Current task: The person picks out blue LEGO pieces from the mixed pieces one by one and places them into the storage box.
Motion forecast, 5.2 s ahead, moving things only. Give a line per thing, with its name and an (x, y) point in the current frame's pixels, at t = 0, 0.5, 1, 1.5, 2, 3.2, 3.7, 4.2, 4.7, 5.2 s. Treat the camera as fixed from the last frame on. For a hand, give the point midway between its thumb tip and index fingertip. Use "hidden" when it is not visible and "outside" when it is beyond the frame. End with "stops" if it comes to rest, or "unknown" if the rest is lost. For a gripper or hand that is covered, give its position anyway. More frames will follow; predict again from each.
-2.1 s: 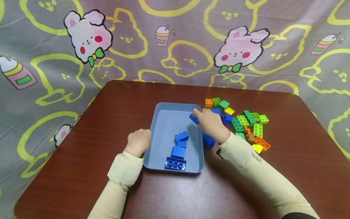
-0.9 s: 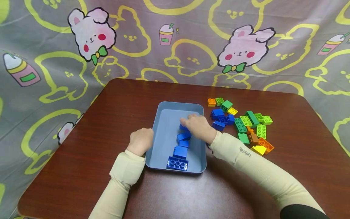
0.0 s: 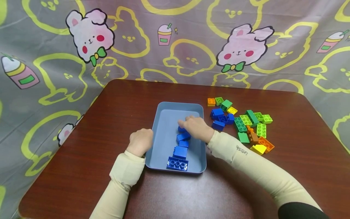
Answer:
tall blue square brick: (211, 142) (211, 142) (211, 142) (211, 142) (211, 142) (212, 138) (211, 138) (212, 134) (211, 125) (204, 119)
right hand: (183, 129) (183, 130) (190, 125) (204, 125) (209, 135) (209, 140) (210, 140) (211, 135) (209, 127) (203, 120)

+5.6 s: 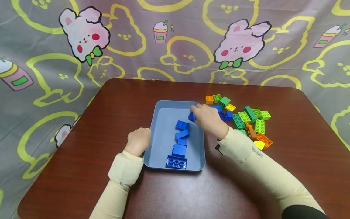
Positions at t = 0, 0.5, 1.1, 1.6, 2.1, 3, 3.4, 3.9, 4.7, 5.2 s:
tall blue square brick: (193, 117) (188, 117) stops
right hand: (192, 118) (188, 117) (184, 116) (183, 117) (182, 118) (183, 118) (196, 110) (211, 116) (217, 122) (216, 123)

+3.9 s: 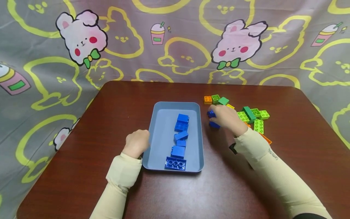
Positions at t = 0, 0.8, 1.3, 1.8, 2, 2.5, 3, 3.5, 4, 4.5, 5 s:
narrow blue brick: (214, 125) (214, 122) (214, 123) (214, 123) (214, 122) (212, 122) (200, 136) (192, 151) (191, 156) (192, 159) (194, 159)
right hand: (209, 116) (215, 123) (214, 124) (215, 124) (216, 124) (212, 124) (199, 138) (193, 152) (192, 157) (192, 160) (193, 156)

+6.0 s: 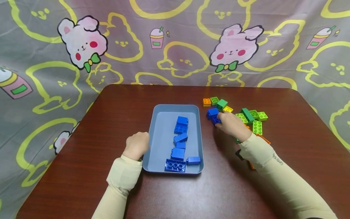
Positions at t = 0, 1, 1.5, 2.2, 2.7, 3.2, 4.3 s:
dark blue square brick: (217, 120) (216, 119) (216, 121) (211, 119) (197, 131) (193, 141) (193, 147)
right hand: (218, 124) (217, 123) (217, 126) (214, 125) (196, 134) (191, 143) (190, 147)

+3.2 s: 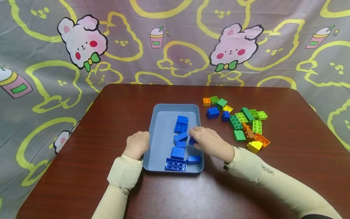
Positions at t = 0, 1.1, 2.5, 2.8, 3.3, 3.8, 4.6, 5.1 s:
small blue brick: (226, 116) (226, 116) hidden hidden hidden (224, 117) (210, 114) (198, 123)
right hand: (191, 142) (190, 147) (216, 115) (219, 113) (221, 114) (222, 116) (208, 114) (196, 124)

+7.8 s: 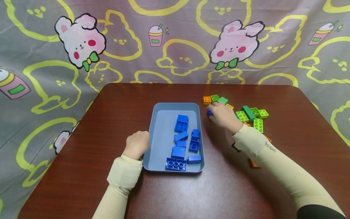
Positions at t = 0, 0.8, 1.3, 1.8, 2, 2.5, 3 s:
chunky blue brick: (212, 112) (212, 111) (212, 111) (213, 112) (212, 108) (197, 109) (192, 115)
right hand: (208, 113) (211, 111) (211, 111) (211, 112) (210, 109) (195, 109) (189, 117)

